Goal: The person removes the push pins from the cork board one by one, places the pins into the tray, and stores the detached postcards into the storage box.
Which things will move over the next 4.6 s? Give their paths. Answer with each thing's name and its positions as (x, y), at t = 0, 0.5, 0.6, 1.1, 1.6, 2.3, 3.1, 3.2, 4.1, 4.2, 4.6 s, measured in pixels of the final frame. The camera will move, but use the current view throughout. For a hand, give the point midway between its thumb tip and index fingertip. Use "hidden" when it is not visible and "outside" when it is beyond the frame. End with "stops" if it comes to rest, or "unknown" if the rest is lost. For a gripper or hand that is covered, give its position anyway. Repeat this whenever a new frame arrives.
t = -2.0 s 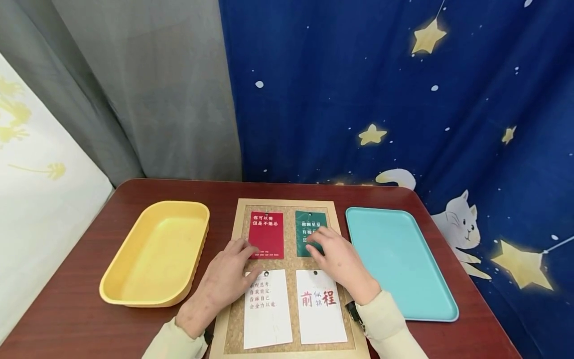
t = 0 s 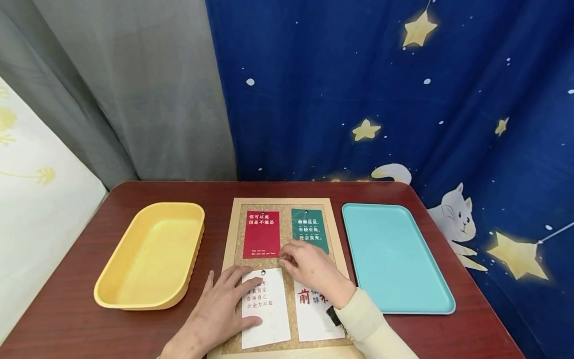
right hand: (273, 263) (266, 267) (264, 269) (259, 272) stops

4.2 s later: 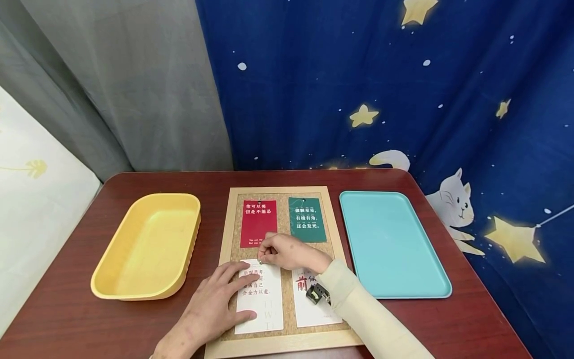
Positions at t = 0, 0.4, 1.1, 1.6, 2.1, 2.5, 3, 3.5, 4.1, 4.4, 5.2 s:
small dark push pin: (261, 262) (261, 262) (260, 262) (260, 263) (260, 262) (261, 262) (262, 261) (274, 246) (290, 235) (299, 230) (314, 227)
right hand: (256, 262) (256, 262) (256, 263) (256, 263) (257, 262) (258, 262) (259, 260) (270, 245) (285, 233) (294, 230) (310, 227)

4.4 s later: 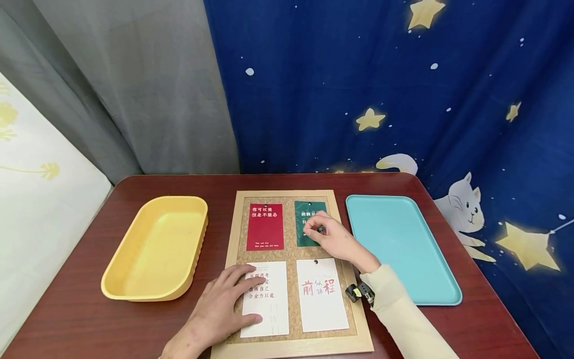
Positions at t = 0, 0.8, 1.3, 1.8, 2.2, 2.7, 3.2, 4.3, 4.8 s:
small dark push pin: (305, 233) (320, 231) (330, 229) (339, 229) (346, 229) (354, 231) (359, 231) (364, 234) (362, 237)
right hand: (300, 233) (316, 231) (326, 229) (335, 229) (343, 228) (351, 228) (356, 230) (362, 234) (360, 232)

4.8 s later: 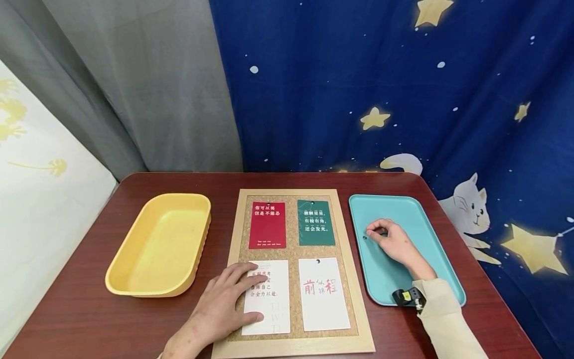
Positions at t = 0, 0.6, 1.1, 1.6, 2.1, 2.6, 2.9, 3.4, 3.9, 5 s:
left hand: (260, 298) (259, 298) (260, 298) (260, 297) (260, 298) (260, 297) (259, 295) (259, 295) (252, 277) (249, 277)
right hand: (363, 232) (356, 228) (344, 227) (339, 232) unknown

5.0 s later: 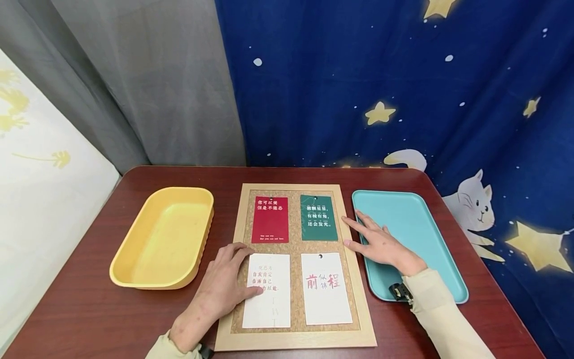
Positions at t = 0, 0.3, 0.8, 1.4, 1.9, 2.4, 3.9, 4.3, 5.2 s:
white postcard with four lines of small red text: (267, 290) (267, 289) (265, 283) (265, 273) (263, 269) (253, 261) (195, 240) (185, 240) (172, 235)
left hand: (252, 271) (251, 271) (250, 264) (248, 254) (250, 256) (240, 249) (176, 222) (166, 222) (153, 218)

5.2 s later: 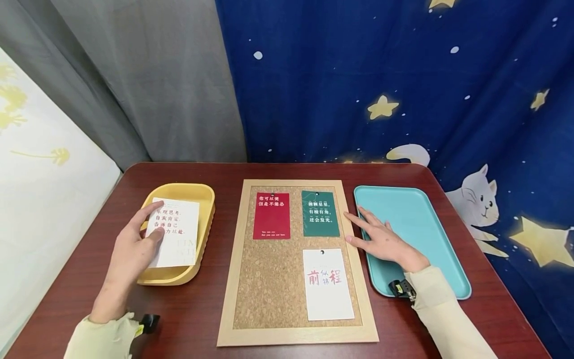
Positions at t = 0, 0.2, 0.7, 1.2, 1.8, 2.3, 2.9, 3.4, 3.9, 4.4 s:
white postcard with four lines of small red text: (173, 232) (169, 231) (173, 237) (174, 237) (178, 243) stops
left hand: (154, 215) (151, 213) (157, 222) (159, 223) (163, 233) (163, 233) (163, 232) (163, 231) (162, 225) (172, 214)

